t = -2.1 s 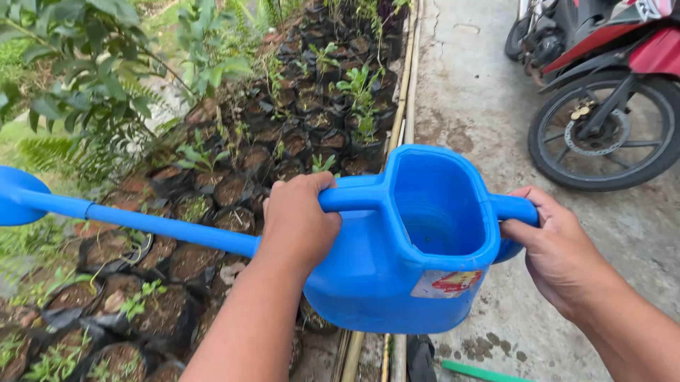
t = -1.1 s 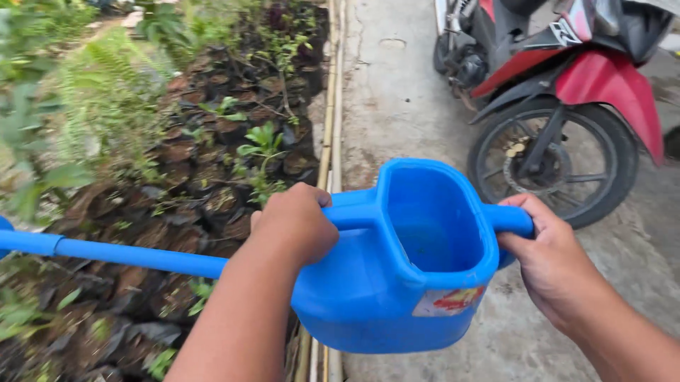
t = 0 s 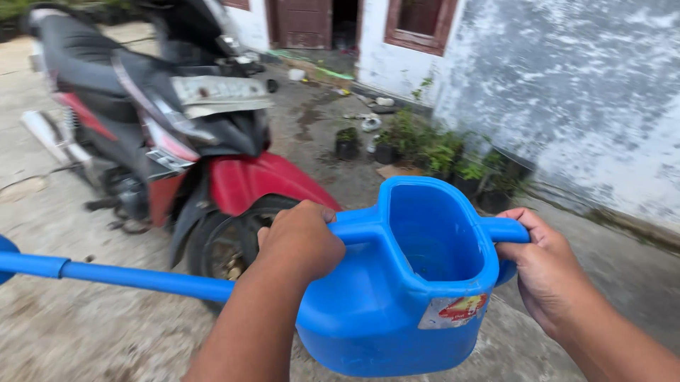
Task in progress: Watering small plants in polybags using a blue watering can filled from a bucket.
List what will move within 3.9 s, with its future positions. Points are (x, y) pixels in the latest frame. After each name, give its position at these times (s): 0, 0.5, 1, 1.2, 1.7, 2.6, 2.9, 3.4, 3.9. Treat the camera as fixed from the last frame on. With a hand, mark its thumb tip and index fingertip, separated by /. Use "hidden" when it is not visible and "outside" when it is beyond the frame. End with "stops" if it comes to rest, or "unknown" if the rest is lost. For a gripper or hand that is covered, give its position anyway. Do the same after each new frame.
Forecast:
blue watering can: (391, 278) (455, 192) (450, 117) (437, 95) (387, 62) (302, 38) (270, 33) (230, 24) (198, 13)
left hand: (325, 248)/(339, 225) (412, 159)/(418, 148) (416, 99)/(420, 93) (405, 79)/(409, 74) (361, 47)/(364, 42) (279, 26)/(280, 22) (246, 18)/(248, 15) (209, 13)/(211, 12) (178, 6)/(178, 7)
right hand: (491, 247)/(492, 226) (531, 185)/(530, 171) (507, 104)/(505, 94) (486, 85)/(485, 77) (426, 53)/(424, 46) (326, 29)/(324, 24) (294, 26)/(292, 21) (253, 19)/(250, 15) (213, 1)/outside

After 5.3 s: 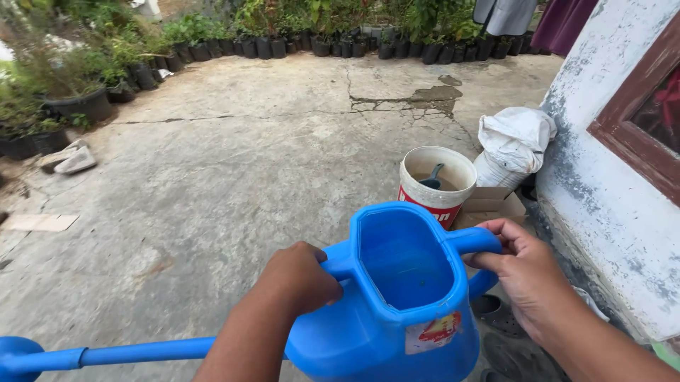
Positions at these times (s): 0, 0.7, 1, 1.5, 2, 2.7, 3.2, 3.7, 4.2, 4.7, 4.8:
blue watering can: (380, 297) (386, 181) (403, 164) (421, 145) (398, 134) (383, 143) (366, 164) (366, 175) stops
left hand: (328, 300)/(324, 284) (352, 166)/(357, 156) (382, 155)/(379, 145) (401, 141)/(393, 135) (392, 135)/(382, 133) (379, 148)/(370, 145) (363, 169)/(359, 167) (363, 180)/(359, 178) stops
right hand: (469, 254)/(471, 237) (452, 169)/(454, 160) (461, 151)/(461, 145) (465, 129)/(473, 116) (448, 132)/(459, 127) (446, 164)/(441, 158) (445, 193)/(427, 185) (439, 199)/(439, 199) (453, 196)/(449, 197) (443, 206)/(446, 211) (448, 200)/(448, 207)

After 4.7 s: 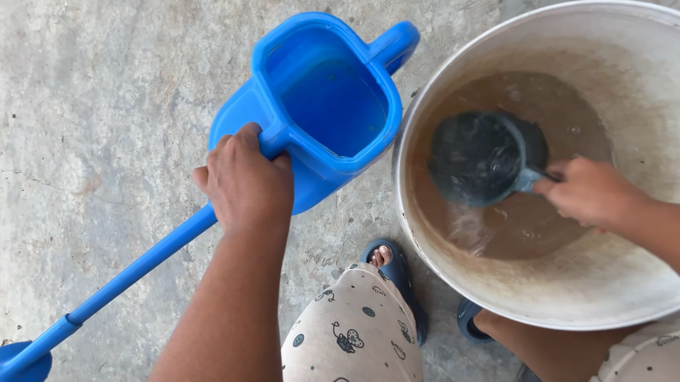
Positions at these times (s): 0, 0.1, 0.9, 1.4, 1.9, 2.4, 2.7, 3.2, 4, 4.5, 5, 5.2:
blue watering can: (300, 127) (297, 125) (282, 162) (335, 210) (346, 215) (356, 208) (357, 210) (356, 220) (300, 236) (239, 231) (281, 202) (287, 195)
dark teal water dipper: (483, 157) (494, 149) outside hidden hidden hidden hidden hidden hidden (585, 191) (538, 156) (508, 175)
left hand: (277, 161)/(263, 141) (275, 163)/(259, 142) (254, 216)/(238, 182) (308, 254)/(299, 234) (329, 259)/(319, 232) (328, 247)/(326, 215) (328, 250)/(326, 215) (325, 243)/(332, 213) (271, 272)/(264, 252) (217, 265)/(210, 249) (263, 225)/(254, 215) (271, 219)/(263, 213)
right hand: (537, 186)/(543, 185) (559, 181)/(552, 186) outside outside outside outside outside outside outside (615, 233)/(628, 206) (598, 205)/(607, 194) (555, 221)/(559, 209)

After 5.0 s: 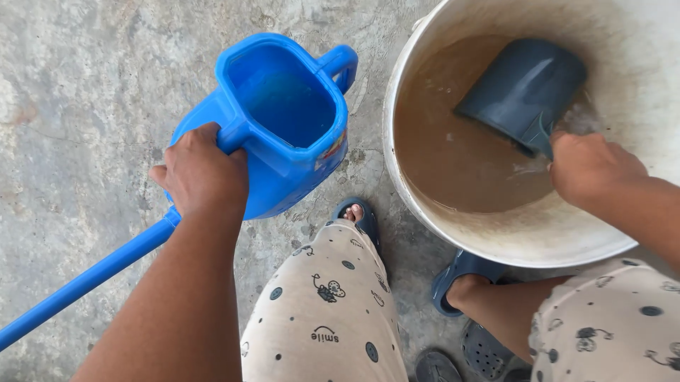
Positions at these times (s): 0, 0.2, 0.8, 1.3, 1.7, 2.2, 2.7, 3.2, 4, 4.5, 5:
blue watering can: (258, 136) (265, 131) (265, 143) (275, 154) (279, 167) (341, 159) (399, 144) (395, 167) (269, 156) (248, 143) (272, 122)
dark teal water dipper: (521, 98) (492, 120) (494, 100) (612, 78) outside outside outside outside (619, 43) (519, 100) (488, 117)
left hand: (237, 158)/(228, 146) (246, 154)/(237, 147) (240, 167)/(229, 155) (249, 189)/(235, 178) (253, 199)/(245, 184) (318, 183)/(309, 155) (368, 168)/(361, 146) (368, 172)/(366, 166) (230, 190)/(216, 178) (215, 166)/(207, 160) (245, 144)/(236, 134)
right hand: (556, 167)/(564, 159) (516, 181)/(521, 172) (552, 162)/(554, 187) outside outside outside outside outside (679, 172)/(671, 197) (566, 178)/(576, 158) (532, 183)/(525, 163)

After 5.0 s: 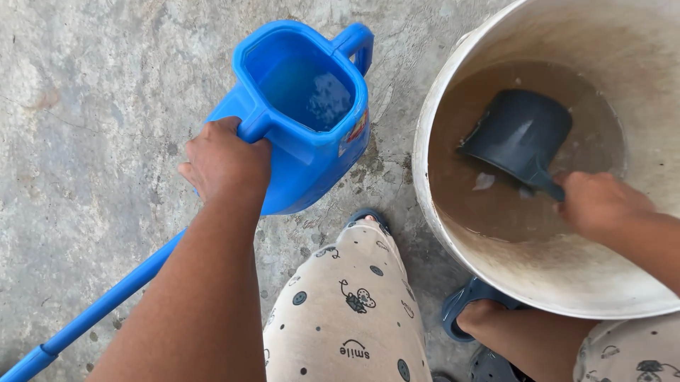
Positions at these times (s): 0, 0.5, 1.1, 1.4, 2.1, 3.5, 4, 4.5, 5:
blue watering can: (289, 127) (294, 140) (302, 175) (309, 191) (405, 185) (384, 205) (244, 195) (38, 120) hidden
dark teal water dipper: (516, 136) (539, 143) hidden hidden hidden hidden hidden hidden hidden
left hand: (259, 148)/(250, 137) (260, 163)/(251, 150) (255, 203)/(251, 194) (271, 223)/(266, 197) (367, 216)/(362, 177) (348, 237)/(342, 206) (189, 223)/(188, 163) outside unknown
right hand: (561, 210)/(554, 188) (577, 188)/(575, 215) outside outside unknown

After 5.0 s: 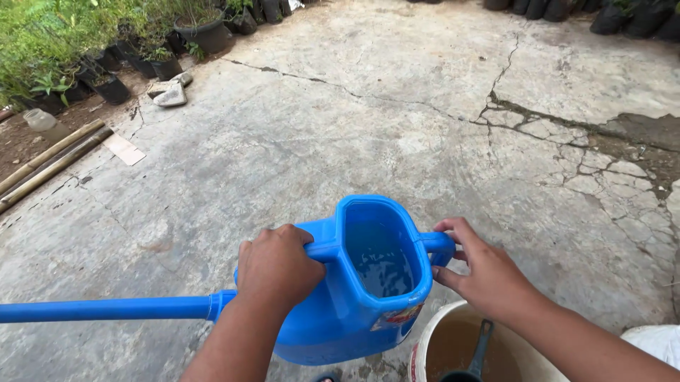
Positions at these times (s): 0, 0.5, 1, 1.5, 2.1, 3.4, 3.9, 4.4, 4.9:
blue watering can: (342, 286) (328, 227) (364, 185) (475, 152) (584, 152) outside outside outside outside
left hand: (313, 269)/(312, 245) (300, 210)/(308, 194) (343, 156)/(353, 145) (455, 125)/(464, 118) (583, 114)/(601, 113) outside outside outside outside
right hand: (429, 272)/(436, 228) (399, 236)/(409, 229) (435, 205)/(442, 195) (544, 182)/(551, 180) (649, 211)/(656, 211) outside outside outside outside

